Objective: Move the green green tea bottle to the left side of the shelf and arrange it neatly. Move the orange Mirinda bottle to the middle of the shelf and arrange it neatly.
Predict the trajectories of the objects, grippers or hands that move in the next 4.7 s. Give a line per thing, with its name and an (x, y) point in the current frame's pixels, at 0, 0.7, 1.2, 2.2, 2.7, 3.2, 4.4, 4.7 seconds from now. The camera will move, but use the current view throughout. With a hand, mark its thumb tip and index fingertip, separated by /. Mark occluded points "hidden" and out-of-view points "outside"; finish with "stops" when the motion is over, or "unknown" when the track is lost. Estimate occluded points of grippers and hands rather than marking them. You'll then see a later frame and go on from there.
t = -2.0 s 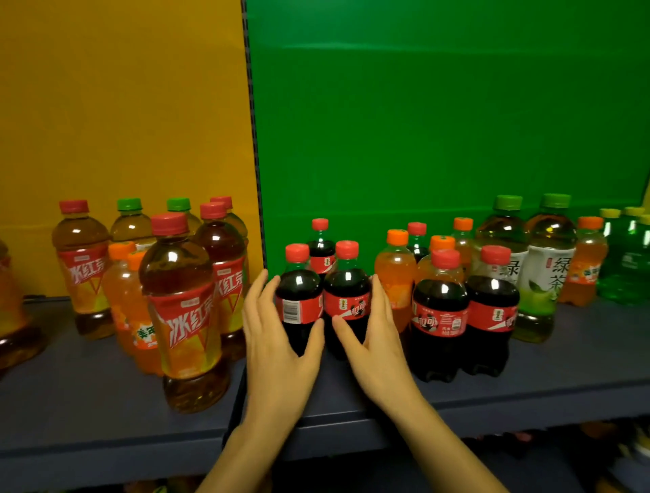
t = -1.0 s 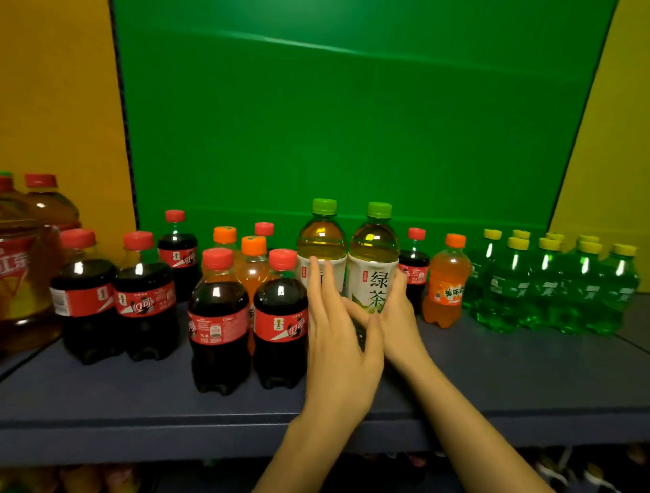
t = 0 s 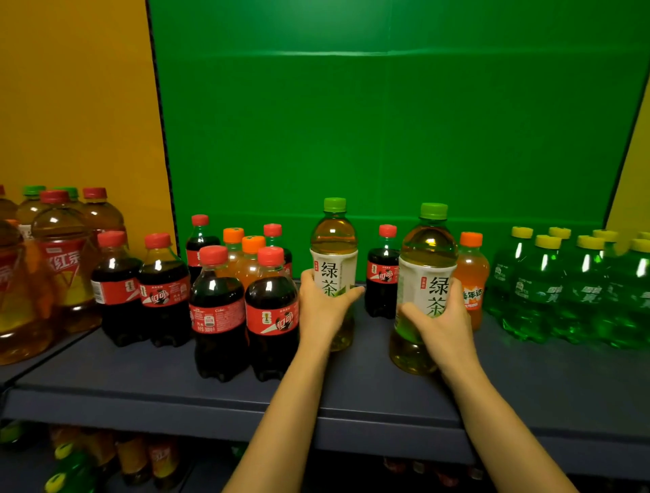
green tea bottle: (333, 274) (269, 249) outside outside outside outside outside outside
green tea bottle: (425, 290) (389, 270) outside outside outside outside stops
left hand: (363, 289)/(329, 270) (317, 277)/(282, 230) outside outside outside outside outside outside
right hand: (396, 304)/(423, 276) (347, 288)/(375, 250) outside outside outside outside outside outside

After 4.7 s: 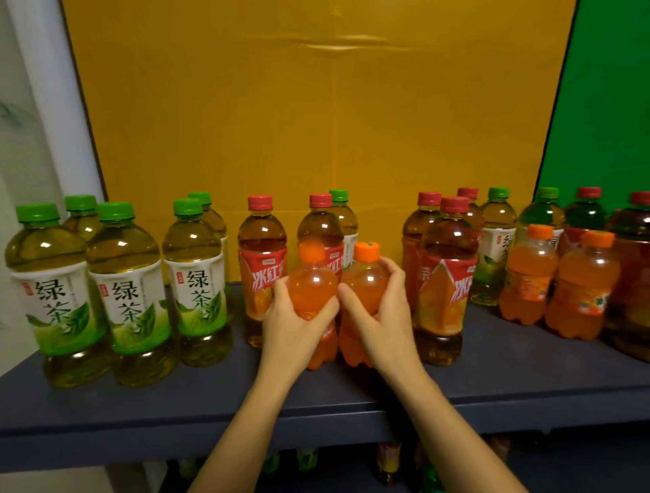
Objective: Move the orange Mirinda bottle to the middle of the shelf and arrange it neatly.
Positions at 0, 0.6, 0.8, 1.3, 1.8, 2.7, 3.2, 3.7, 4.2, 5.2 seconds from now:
orange Mirinda bottle: (313, 305) (354, 329) (434, 331) outside outside outside outside outside outside outside
orange Mirinda bottle: (365, 305) (426, 334) (538, 353) outside outside outside outside outside outside outside
left hand: (340, 296)/(311, 269) (382, 318)/(363, 285) (471, 319)/(448, 287) outside outside outside outside outside outside outside
right hand: (338, 286)/(373, 251) (420, 316)/(423, 293) (551, 332)/(534, 309) outside outside outside outside outside outside outside

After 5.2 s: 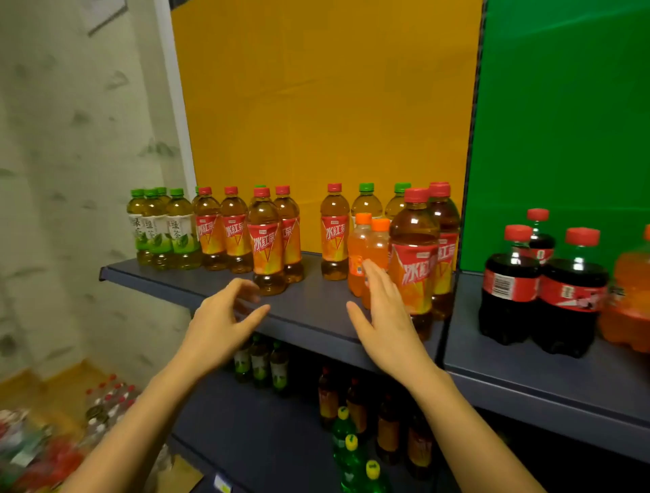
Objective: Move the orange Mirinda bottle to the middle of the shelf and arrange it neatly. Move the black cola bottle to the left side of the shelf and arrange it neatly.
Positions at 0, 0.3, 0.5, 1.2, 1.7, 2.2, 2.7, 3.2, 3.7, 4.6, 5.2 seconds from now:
orange Mirinda bottle: (361, 255) (361, 255) (361, 255) (341, 257) (322, 259) (577, 360) outside outside outside outside outside
orange Mirinda bottle: (379, 259) (379, 259) (378, 260) (372, 270) (369, 296) outside hidden outside outside outside outside
left hand: (270, 305)/(261, 290) (313, 269)/(304, 243) (342, 256)/(329, 232) (348, 247)/(352, 241) (316, 248)/(334, 236) (604, 350)/(631, 321) unknown
right hand: (347, 297)/(362, 253) (342, 265)/(379, 226) (344, 258)/(390, 227) (336, 253)/(372, 246) (327, 269)/(364, 257) outside unknown

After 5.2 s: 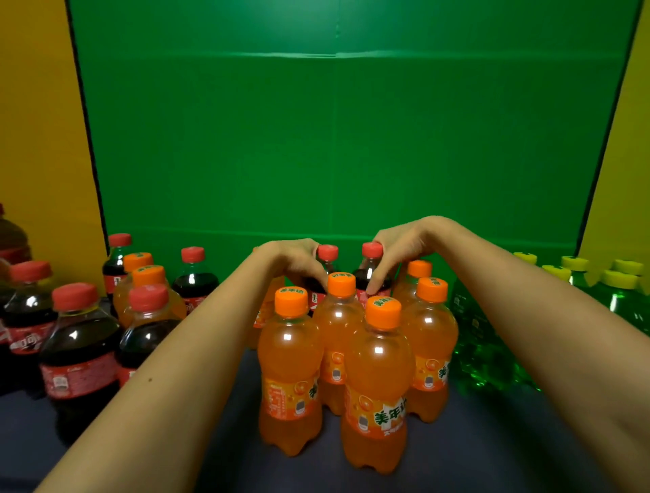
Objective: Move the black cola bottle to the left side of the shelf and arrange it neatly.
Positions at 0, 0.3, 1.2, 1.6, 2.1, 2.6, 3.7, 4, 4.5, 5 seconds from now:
small cola bottle: (323, 287) (318, 244) outside outside outside outside outside stops
small cola bottle: (372, 287) (372, 234) (61, 243) outside outside (3, 352) (19, 353) stops
orange Mirinda bottle: (132, 285) (132, 285) (132, 285) (132, 285) (132, 285) (132, 285) (130, 304) (129, 303) (111, 230) outside
orange Mirinda bottle: (152, 295) (152, 295) (152, 295) (152, 295) (152, 295) (152, 295) (170, 319) (166, 319) (181, 239) (229, 149)
left hand: (327, 293)/(331, 281) (346, 230)/(322, 210) outside outside outside outside (123, 303)/(142, 278) (124, 301)/(143, 271) (126, 214)/(131, 186) (27, 42)/(13, 34)
right hand: (369, 296)/(369, 285) (361, 225)/(365, 221) outside/(48, 203) outside outside outside/(30, 282) (139, 321)/(163, 312) (139, 325)/(144, 319) (129, 213)/(147, 206) (129, 74)/(196, 77)

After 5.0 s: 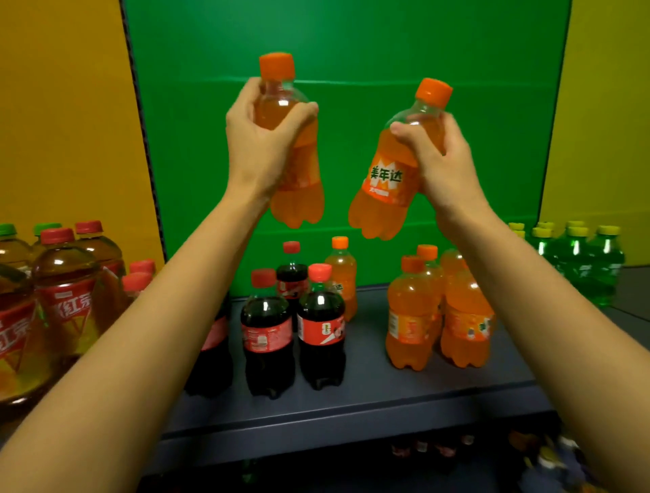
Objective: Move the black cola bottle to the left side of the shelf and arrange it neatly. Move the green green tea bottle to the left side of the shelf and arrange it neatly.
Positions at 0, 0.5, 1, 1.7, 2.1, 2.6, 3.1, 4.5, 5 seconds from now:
orange Mirinda bottle: (287, 142) (444, 296) (439, 324) (405, 303) (401, 305) (401, 305) hidden hidden hidden
orange Mirinda bottle: (400, 163) (526, 290) (500, 316) (439, 301) (440, 303) (440, 303) hidden hidden hidden
green tea bottle: (3, 264) (3, 264) (3, 264) (3, 264) (3, 264) (3, 264) (3, 264) (3, 264) outside
green tea bottle: (44, 252) (44, 252) (44, 252) (44, 252) (44, 252) (44, 252) (44, 252) (44, 252) (32, 288)
left hand: (315, 105)/(294, 98) (473, 257)/(444, 253) (453, 288)/(438, 270) (429, 279)/(394, 263) (388, 287)/(377, 294) outside outside (22, 246)/outside (40, 268)/(10, 226)
right hand: (391, 125)/(399, 122) (520, 260)/(527, 244) (508, 290)/(509, 270) (442, 282)/(458, 267) (452, 291)/(461, 261) (226, 377)/(217, 363) outside/(46, 325) outside (17, 271)/(67, 248)

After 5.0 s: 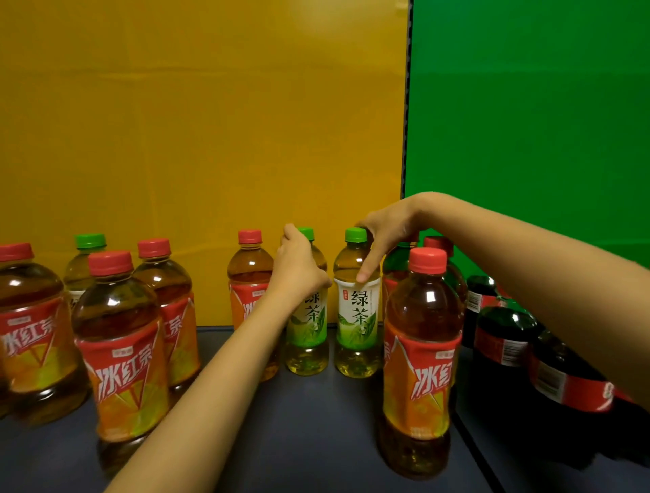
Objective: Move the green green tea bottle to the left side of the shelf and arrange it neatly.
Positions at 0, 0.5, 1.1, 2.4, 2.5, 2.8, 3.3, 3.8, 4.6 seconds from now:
green tea bottle: (306, 303) (312, 297) (263, 201) outside outside outside outside outside outside
green tea bottle: (356, 303) (360, 290) (347, 151) outside outside outside outside outside outside
left hand: (336, 279)/(297, 230) (340, 271)/(299, 224) (301, 160)/(217, 84) outside outside outside outside outside outside
right hand: (360, 283)/(356, 257) (354, 276)/(355, 252) (317, 82)/(335, 61) outside outside outside outside outside outside/(62, 288)

